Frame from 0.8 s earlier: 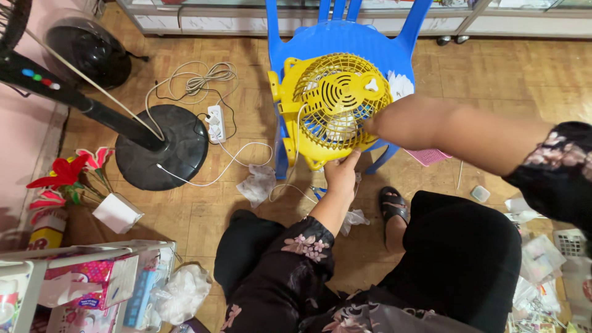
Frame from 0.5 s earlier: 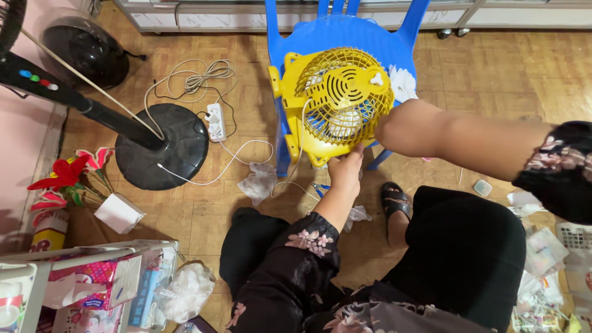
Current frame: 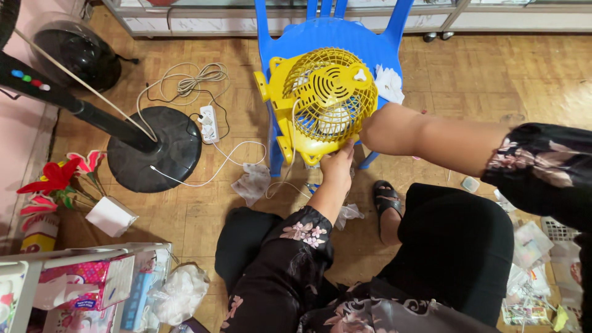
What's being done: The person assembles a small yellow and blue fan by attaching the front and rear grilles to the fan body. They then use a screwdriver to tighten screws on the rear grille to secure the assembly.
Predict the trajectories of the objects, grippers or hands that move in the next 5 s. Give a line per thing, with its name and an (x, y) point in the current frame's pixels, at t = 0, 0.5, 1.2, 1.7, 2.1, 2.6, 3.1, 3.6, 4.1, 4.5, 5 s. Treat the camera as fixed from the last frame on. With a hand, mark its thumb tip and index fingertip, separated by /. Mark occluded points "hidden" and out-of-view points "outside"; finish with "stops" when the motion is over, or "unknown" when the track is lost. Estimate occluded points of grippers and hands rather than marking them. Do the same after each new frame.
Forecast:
small yellow fan: (321, 100) (318, 100) (321, 99) (317, 96) (321, 95) (324, 92) (332, 87) stops
orange-handled screwdriver: hidden hidden (374, 124) (379, 120) (380, 112) (423, 86) (401, 82) (403, 78) (371, 123) (362, 127) (355, 132)
left hand: (352, 143)/(341, 136) (352, 141)/(344, 138) (351, 136)/(342, 133) (349, 136)/(342, 134) (349, 143)/(345, 138) (335, 150)/(338, 150) (341, 145)/(344, 145) stops
right hand: (379, 141)/(380, 138) (379, 128)/(382, 126) (383, 128)/(393, 126) (370, 120)/(374, 119) (364, 117)/(367, 117) (408, 94)/(407, 95) (395, 89)/(397, 85) (396, 91)/(400, 89) (356, 133)/(356, 130) (349, 141)/(350, 136) (350, 138)/(349, 133)

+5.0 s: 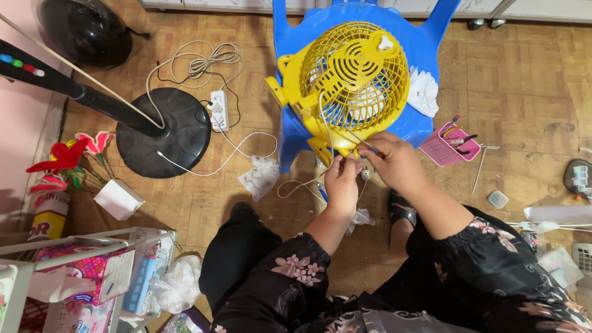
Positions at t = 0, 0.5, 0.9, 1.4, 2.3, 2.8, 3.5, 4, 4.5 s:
orange-handled screwdriver: (369, 146) (371, 139) (373, 138) (370, 143) (370, 142) (363, 145) (369, 140) (385, 137) (412, 121)
right hand: (362, 153)/(362, 146) (362, 153)/(362, 148) (363, 152)/(364, 146) (362, 153)/(362, 146) (365, 154)/(364, 148) (362, 153)/(362, 144) (357, 149)/(366, 145) (394, 150)/(380, 133) (419, 121)/(418, 109)

